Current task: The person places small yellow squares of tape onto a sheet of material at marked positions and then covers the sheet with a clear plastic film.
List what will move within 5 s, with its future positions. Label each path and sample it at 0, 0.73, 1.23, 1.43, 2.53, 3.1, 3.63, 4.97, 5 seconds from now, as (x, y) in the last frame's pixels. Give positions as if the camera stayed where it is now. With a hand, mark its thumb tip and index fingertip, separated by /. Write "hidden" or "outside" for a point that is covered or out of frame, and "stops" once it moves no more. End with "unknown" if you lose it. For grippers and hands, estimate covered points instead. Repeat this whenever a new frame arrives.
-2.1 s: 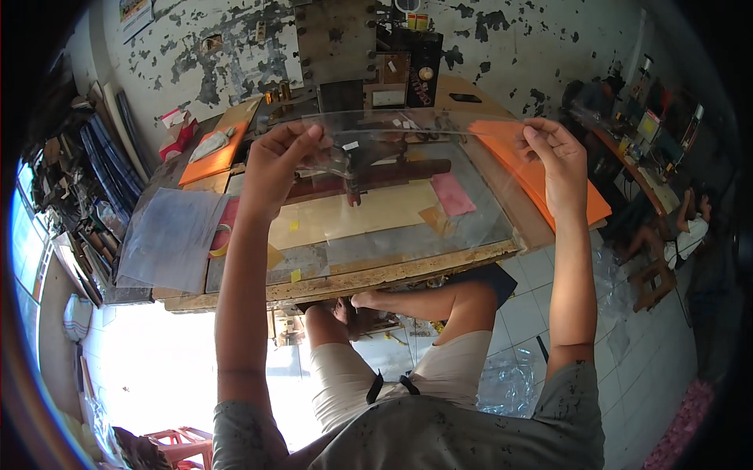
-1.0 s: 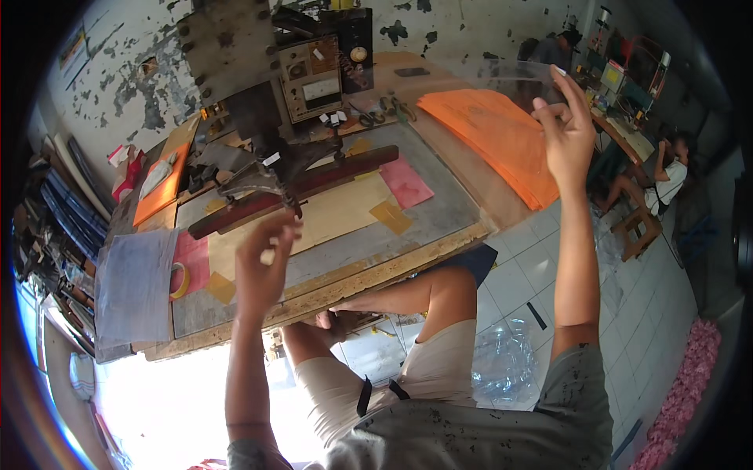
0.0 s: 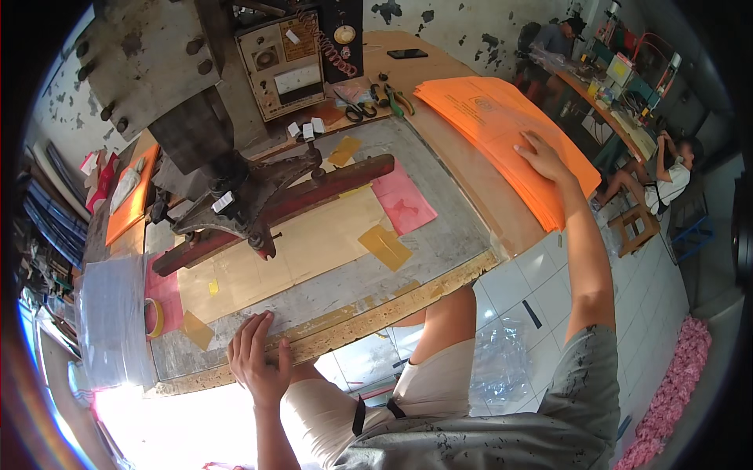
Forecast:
left hand: (281, 340)/(269, 318) (276, 336)/(268, 321) (155, 351)/(131, 341) (152, 353)/(134, 345) (136, 350)/(134, 344) (137, 370)/(138, 367) (157, 377)/(151, 373) stops
right hand: (515, 148)/(522, 132) (517, 130)/(527, 117) (461, 278)/(460, 250) stops

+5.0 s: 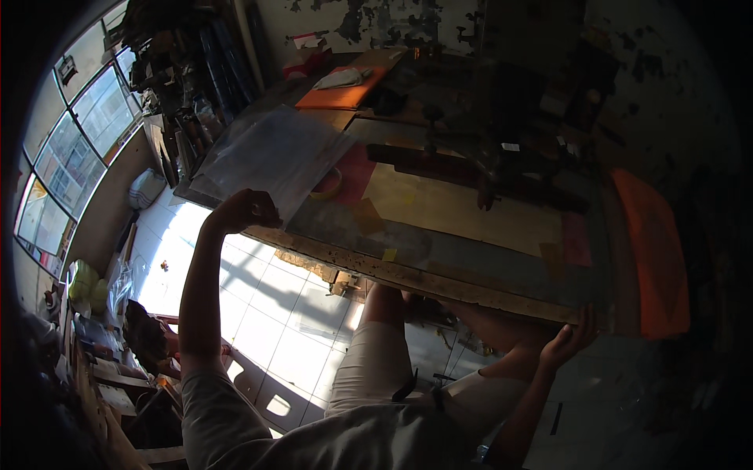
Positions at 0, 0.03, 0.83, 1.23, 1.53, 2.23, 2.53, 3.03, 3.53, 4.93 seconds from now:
clear plastic film sheet: (275, 162) (275, 161) (277, 162) (277, 163) (277, 165) (277, 164) (276, 163) (281, 165) (289, 166) (298, 192)
left hand: (275, 226)/(272, 220) (274, 226)/(271, 220) (277, 225)/(272, 219) (278, 225)/(273, 219) (277, 224)/(273, 220) (277, 226)/(274, 218) (277, 219)/(276, 217) (264, 183)/(269, 177) (268, 168)/(270, 169) (272, 195)/(287, 171)

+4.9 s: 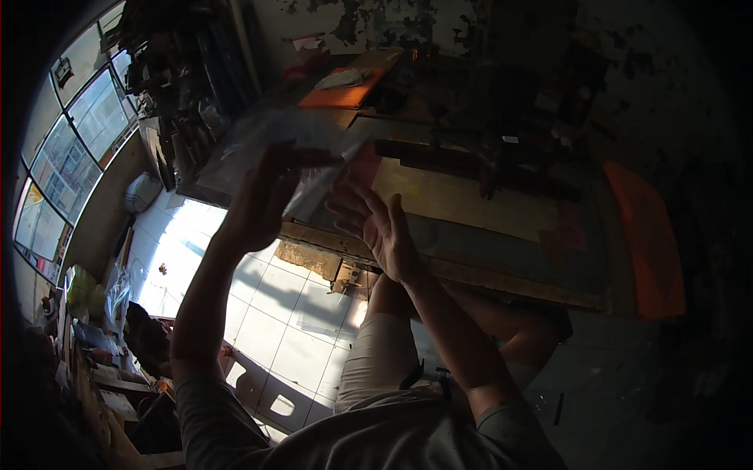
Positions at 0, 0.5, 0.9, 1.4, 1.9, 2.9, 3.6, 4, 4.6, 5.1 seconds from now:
clear plastic film sheet: (308, 182) (461, 318) (474, 313) (477, 287) (463, 266) (460, 263) (457, 262) stops
left hand: (287, 184)/(301, 161) (433, 333)/(437, 302) (443, 325)/(447, 282) (454, 294)/(452, 256) (421, 239)/(423, 215) (420, 232)/(419, 205) (409, 229)/(415, 206) (406, 231)/(411, 209) unknown
right hand: (370, 212)/(343, 186) (516, 314)/(516, 297) (537, 281)/(545, 272) (543, 260)/(543, 256) (536, 256)/(541, 245) (529, 254)/(532, 234) stops

